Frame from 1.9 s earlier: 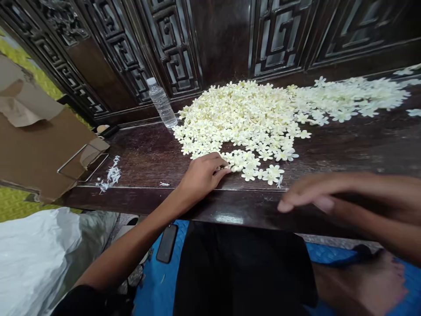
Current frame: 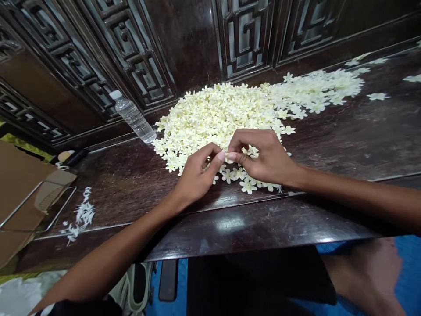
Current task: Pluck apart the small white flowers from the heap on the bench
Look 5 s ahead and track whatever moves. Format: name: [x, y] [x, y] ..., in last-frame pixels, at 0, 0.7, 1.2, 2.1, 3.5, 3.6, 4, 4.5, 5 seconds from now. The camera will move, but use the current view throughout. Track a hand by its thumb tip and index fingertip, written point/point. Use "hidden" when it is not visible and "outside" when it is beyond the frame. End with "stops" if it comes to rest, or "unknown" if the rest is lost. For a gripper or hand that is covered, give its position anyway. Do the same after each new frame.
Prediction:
small white flower: [228, 158] [220, 156] [217, 153] [219, 155] [222, 158] [223, 158] [224, 158] [222, 157] [226, 161]
left hand: [227, 154]/[222, 163] [231, 159]/[235, 153] [221, 156]/[220, 153] [225, 161]/[213, 164] [225, 157]/[217, 165] [226, 158]/[217, 166] [226, 159]/[218, 171] [223, 152]/[216, 166] [228, 156]/[223, 171]
right hand: [222, 155]/[234, 159] [227, 155]/[232, 163] [223, 161]/[227, 164] [222, 163]/[226, 160] [220, 167]/[232, 164] [221, 168]/[232, 165] [222, 166]/[227, 163] [227, 163]/[232, 163] [226, 175]/[235, 166]

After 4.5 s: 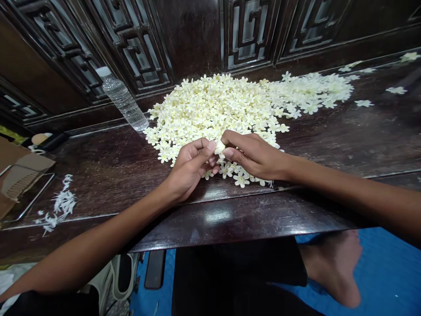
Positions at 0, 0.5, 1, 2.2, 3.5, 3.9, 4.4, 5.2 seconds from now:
small white flower: [220, 148] [223, 153] [224, 152] [219, 144] [219, 141] [216, 143] [217, 151] [214, 155]
left hand: [222, 142]/[212, 157] [227, 147]/[219, 163] [227, 152]/[219, 167] [222, 145]/[215, 151] [216, 142]/[209, 151] [215, 142]/[209, 152] [218, 145]/[213, 155] [212, 146]/[204, 156]
right hand: [224, 155]/[228, 155] [223, 166]/[231, 159] [216, 155]/[226, 153] [220, 145]/[220, 152] [225, 134]/[231, 155] [217, 145]/[218, 134] [217, 150]/[216, 149] [233, 121]/[233, 123]

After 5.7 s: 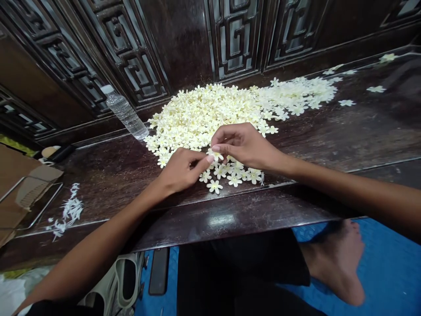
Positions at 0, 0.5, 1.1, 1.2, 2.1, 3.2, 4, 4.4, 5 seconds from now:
small white flower: [215, 154] [210, 148] [209, 150] [212, 150] [205, 147] [211, 157] [211, 155] [216, 148] [213, 150]
left hand: [211, 159]/[194, 175] [211, 150]/[205, 158] [209, 146]/[202, 161] [210, 146]/[203, 163] [206, 144]/[204, 154] [207, 150]/[206, 162] [207, 151]/[208, 159] [218, 155]/[216, 153] [218, 154]/[214, 158]
right hand: [209, 149]/[215, 151] [208, 147]/[212, 145] [210, 151]/[219, 158] [209, 149]/[221, 159] [216, 150]/[213, 150] [212, 159]/[221, 165] [215, 155]/[223, 163] [217, 144]/[227, 153] [215, 146]/[224, 155]

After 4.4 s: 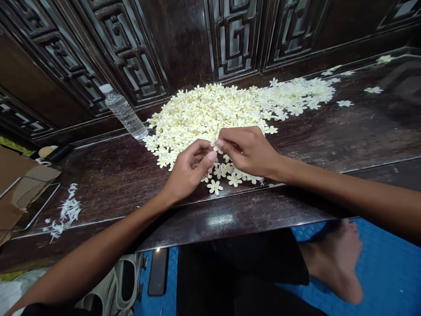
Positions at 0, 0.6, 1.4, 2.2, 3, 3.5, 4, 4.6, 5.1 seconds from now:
white smartphone in a dark case: [158, 271] [158, 271] hidden [155, 273] outside outside outside outside [33, 296]
right hand: [217, 144]/[227, 153] [215, 146]/[224, 155] [210, 148]/[218, 154] [215, 143]/[223, 146] [213, 147]/[222, 149] [214, 148]/[223, 150] [213, 149]/[221, 151] stops

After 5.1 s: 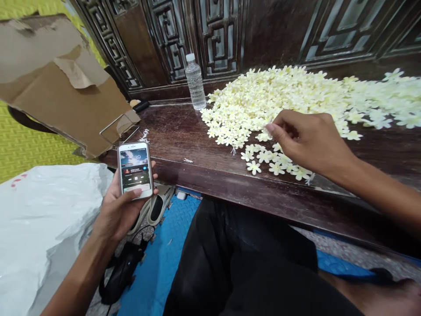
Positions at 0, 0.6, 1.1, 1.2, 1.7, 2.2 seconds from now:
white smartphone in a dark case: [136, 171] [136, 172] [136, 173] [136, 174] [138, 177] [142, 179]
left hand: [144, 189]/[137, 158] [147, 187]/[134, 158] [140, 195]/[134, 160] [138, 196]/[133, 159] [137, 199]/[133, 163] [136, 194]/[135, 164]
right hand: [270, 129]/[277, 136] [269, 130]/[276, 137] [270, 133]/[275, 139] [271, 133]/[275, 138] [288, 121]/[294, 128] [288, 120]/[299, 134]

